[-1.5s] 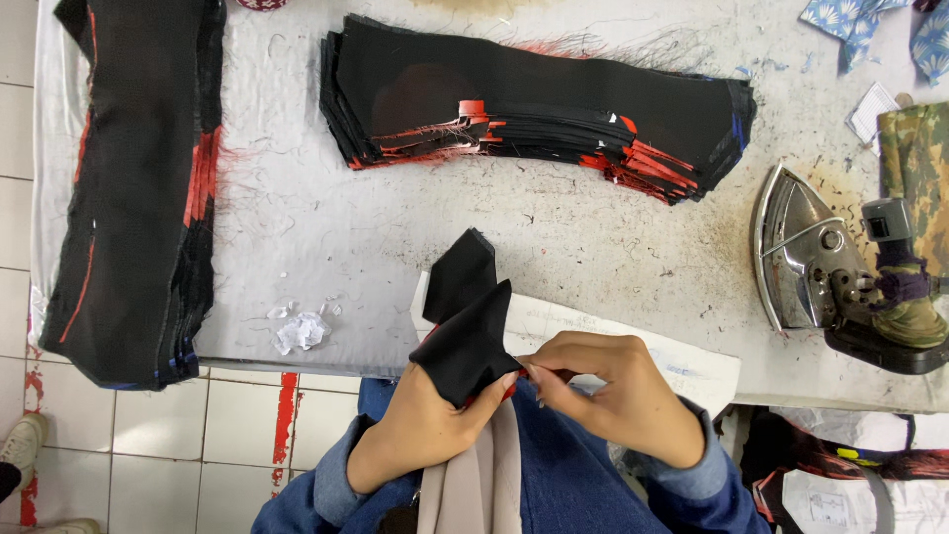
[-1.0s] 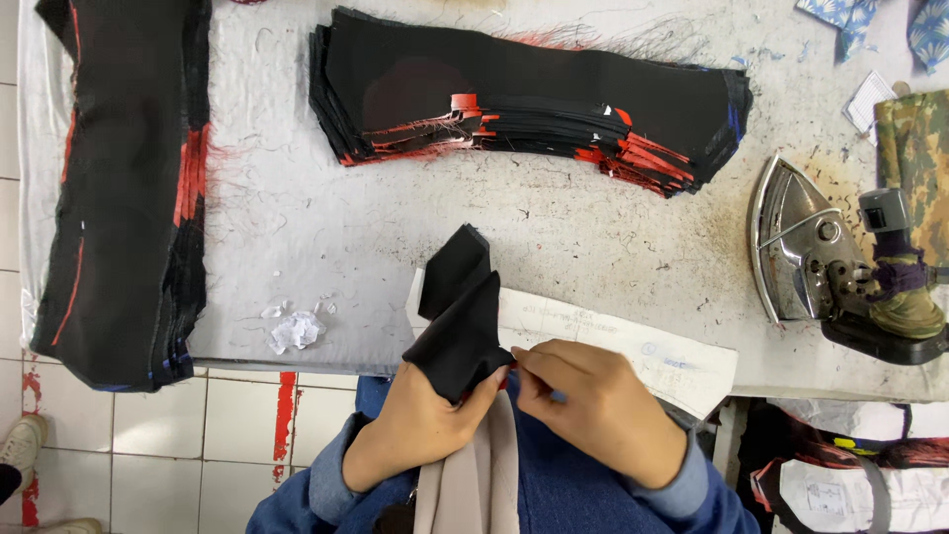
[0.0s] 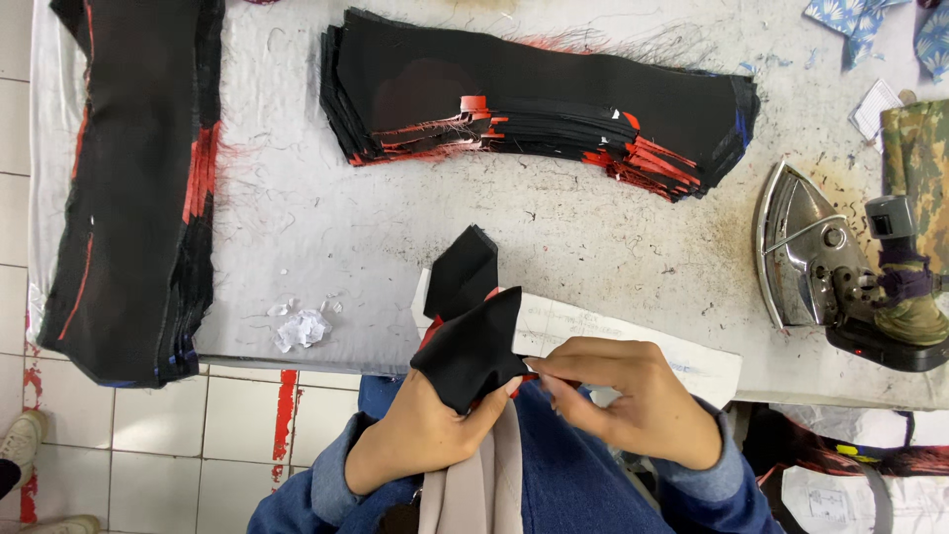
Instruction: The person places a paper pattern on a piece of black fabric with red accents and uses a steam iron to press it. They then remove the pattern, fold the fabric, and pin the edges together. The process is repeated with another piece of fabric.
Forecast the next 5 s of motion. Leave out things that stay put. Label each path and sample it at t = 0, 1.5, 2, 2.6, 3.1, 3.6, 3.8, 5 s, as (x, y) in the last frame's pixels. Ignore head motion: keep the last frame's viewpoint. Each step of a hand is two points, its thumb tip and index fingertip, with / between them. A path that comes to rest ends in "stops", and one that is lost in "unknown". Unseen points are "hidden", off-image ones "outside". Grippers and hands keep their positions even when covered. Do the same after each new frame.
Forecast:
black fabric collar piece with red accents: (467, 326) (454, 279) (454, 279) (454, 279) (481, 314) (595, 424) (578, 329) (566, 247)
small white paper label: hidden (467, 363) (296, 338) (307, 330) hidden hidden hidden hidden
left hand: (517, 379)/(510, 302) (455, 363)/(469, 355) (305, 338)/(299, 343) (304, 335)/(251, 345) (501, 467)/(492, 377) (446, 429)/(432, 404) (409, 317)/(416, 310) (399, 197)/(398, 194)
right hand: (548, 383)/(525, 368) (471, 361)/(499, 341) (431, 352)/(447, 349) (595, 282)/(585, 295) (486, 444)/(504, 426) (758, 436)/(742, 430) (755, 343)/(740, 333) (728, 248)/(733, 273)

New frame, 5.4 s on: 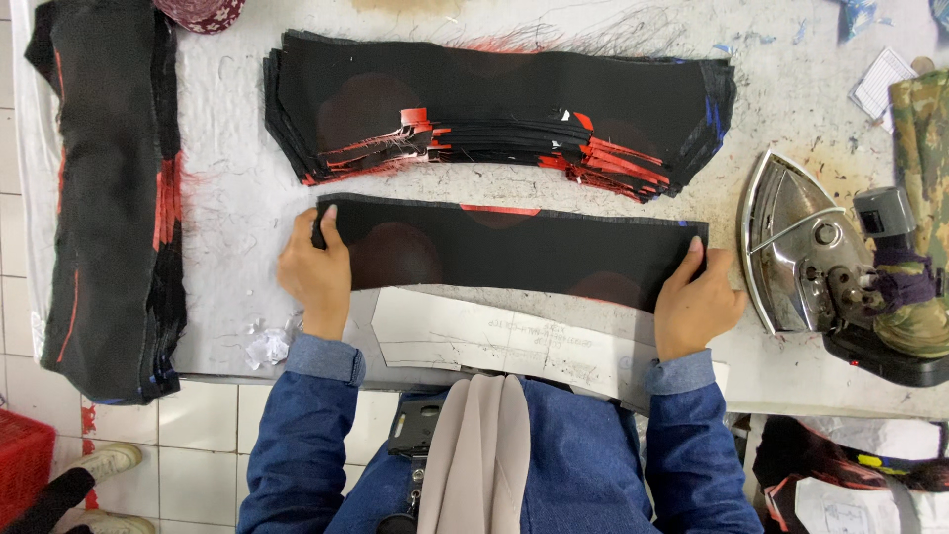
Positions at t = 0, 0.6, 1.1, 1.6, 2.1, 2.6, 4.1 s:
black fabric collar piece with red accents: (512, 249) (506, 214) stops
white paper pattern: (541, 346) (547, 362) (527, 271) (509, 252) (501, 253) stops
left hand: (329, 210)/(318, 218) (406, 333)/(374, 318) (324, 241)/(315, 249) (338, 223)/(331, 228) (336, 222)/(325, 226) (338, 223)/(324, 220) (379, 275)/(369, 254)
right hand: (699, 242)/(704, 263) (675, 394)/(715, 390) (706, 275)/(723, 266) (682, 252)/(683, 272) (672, 259)/(674, 265) (672, 261)/(677, 265) (605, 317)/(643, 287)

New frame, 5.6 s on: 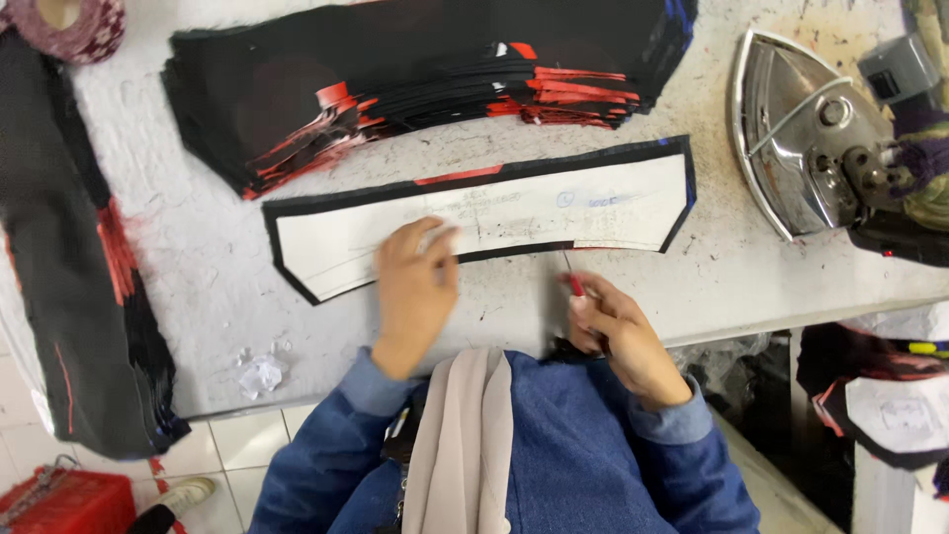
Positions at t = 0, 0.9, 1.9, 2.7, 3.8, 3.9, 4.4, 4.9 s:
red-handled thread snips: (574, 283) (573, 266) (573, 267) (581, 277) (406, 292) stops
left hand: (449, 251)/(459, 235) (573, 240)/(581, 226) (571, 241)/(581, 224) (543, 240)/(563, 224) (378, 272)/(372, 221) stops
right hand: (573, 300)/(564, 279) (580, 265)/(563, 288) (580, 257)/(561, 281) (588, 272)/(566, 297) (400, 297)/(390, 327) stops

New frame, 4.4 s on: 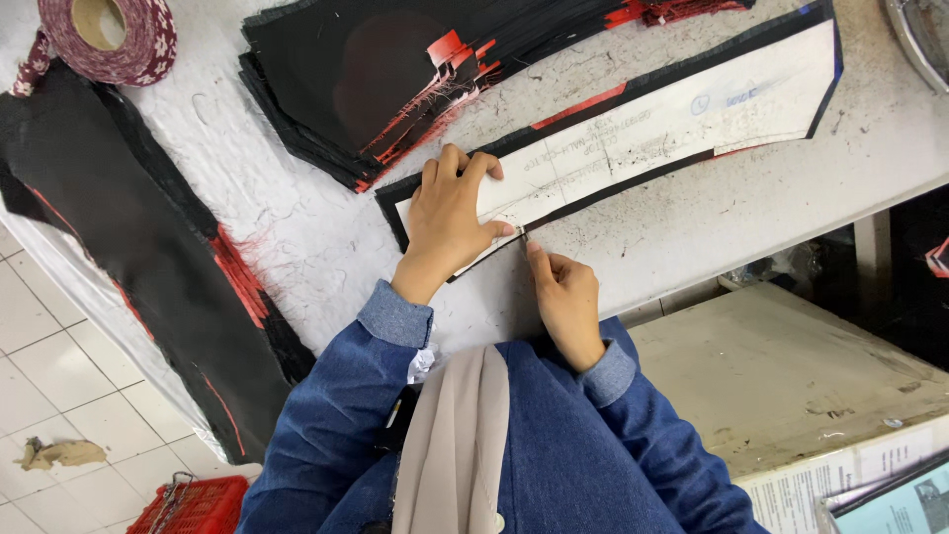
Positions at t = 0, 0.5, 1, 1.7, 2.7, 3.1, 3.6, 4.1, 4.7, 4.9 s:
steam iron: (922, 37) (922, 37) (922, 37) (922, 37) outside outside (780, 182) (747, 174) (808, 119) (764, 179)
red-handled thread snips: (528, 243) (528, 243) (570, 255) hidden hidden hidden hidden (584, 293) stops
left hand: (509, 231)/(494, 180) (510, 232)/(495, 181) (510, 235)/(499, 184) (680, 193)/(673, 158) (675, 164)/(644, 150) (666, 159)/(643, 152) (668, 162)/(643, 153) (620, 209)/(575, 169) (604, 196)/(578, 171) (600, 193)/(579, 171)
right hand: (535, 246)/(531, 283) (534, 247)/(528, 281) (569, 256)/(574, 278) (708, 173)/(703, 159) outside outside (796, 249)/(783, 191) (727, 213)/(772, 164) (812, 138)/(826, 99) (754, 237)/(754, 192)

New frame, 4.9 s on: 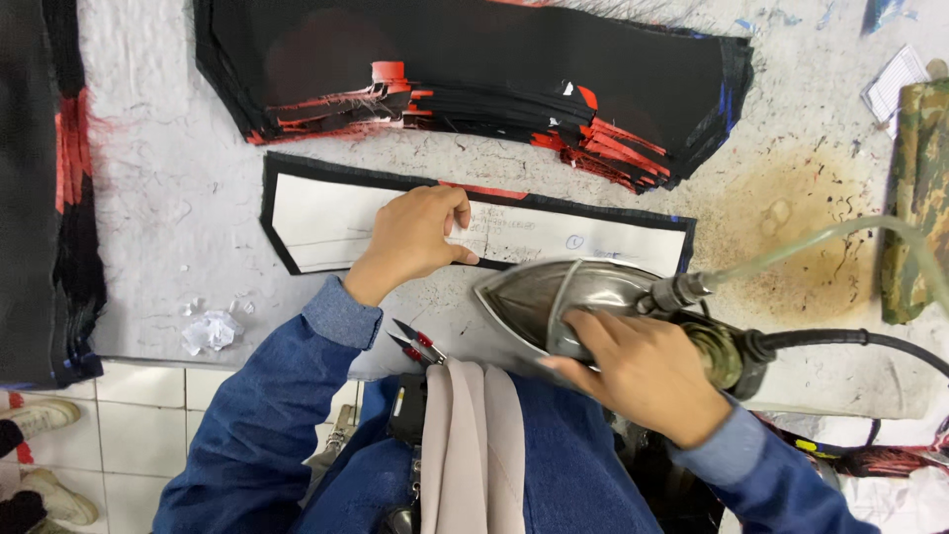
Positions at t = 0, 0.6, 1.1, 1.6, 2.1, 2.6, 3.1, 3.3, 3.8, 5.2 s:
white paper pattern: (480, 231) (480, 231) (480, 231) (480, 231) (480, 231) (480, 231) (480, 231) (480, 231) (480, 231) (497, 354)
steam iron: (601, 323) (618, 285) (545, 304) (549, 287) (482, 305) (447, 296) (578, 298) (668, 311) (840, 300) (840, 300)
left hand: (469, 261)/(460, 231) (435, 267)/(425, 222) (420, 242)/(416, 224) (402, 265)/(371, 227) (368, 246)/(352, 224) (299, 262)/(261, 254) (412, 259)/(389, 235) (428, 257)/(399, 233) (274, 245)/(284, 227) (268, 236)/(271, 213)
right hand: (553, 357)/(571, 320) (571, 291)/(613, 268) (470, 346)/(515, 314) (497, 296)/(543, 282) (411, 327)/(461, 309) (368, 302)/(422, 278) (526, 294)/(567, 269) (638, 298)/(670, 281) (835, 229)/(901, 225) (606, 363)/(584, 331)

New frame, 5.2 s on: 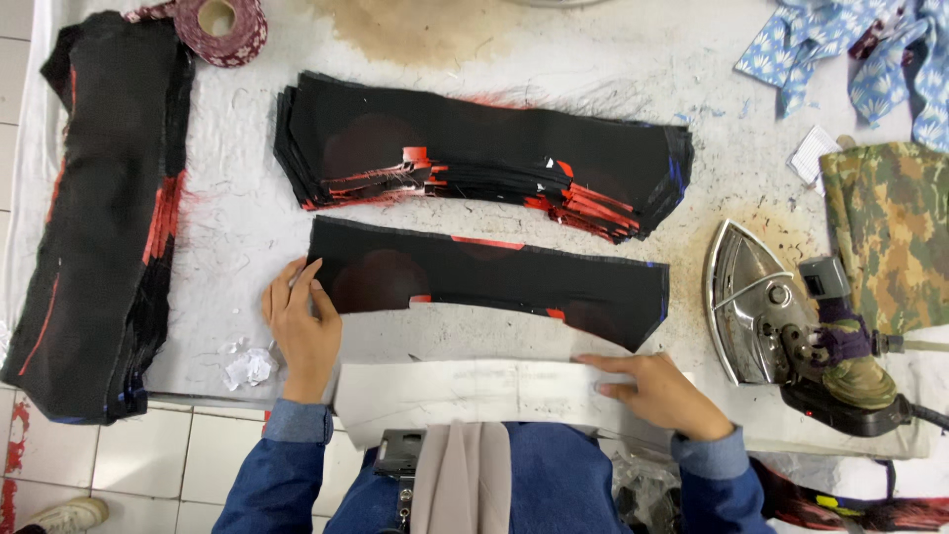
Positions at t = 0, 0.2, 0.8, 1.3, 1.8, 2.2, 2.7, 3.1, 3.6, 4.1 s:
black fabric collar piece with red accents: (489, 277) (488, 277) (497, 265) (490, 145) stops
white paper pattern: (504, 392) (498, 381) (477, 381) stops
black fabric collar piece with red accents: (107, 223) (107, 223) (107, 223) (107, 223) (107, 223) (54, 226) (94, 188) (400, 298) (433, 310) (441, 337)
left hand: (314, 282)/(319, 262) (337, 275)/(307, 262) (318, 221)/(302, 215) (301, 145)/(277, 129) (87, 283)/(67, 279) (64, 285)/(73, 287) (179, 285)/(158, 280) (433, 315)/(451, 314) (460, 355)/(477, 317) (503, 437)/(508, 391)
right hand: (600, 387)/(578, 361) (573, 392)/(558, 363) (649, 275)/(670, 265) (653, 192)/(687, 183) (624, 252)/(639, 237) (628, 253)/(642, 239) (635, 256)/(646, 242) (497, 333)/(482, 335) (498, 349)/(495, 349) (502, 432)/(497, 428)

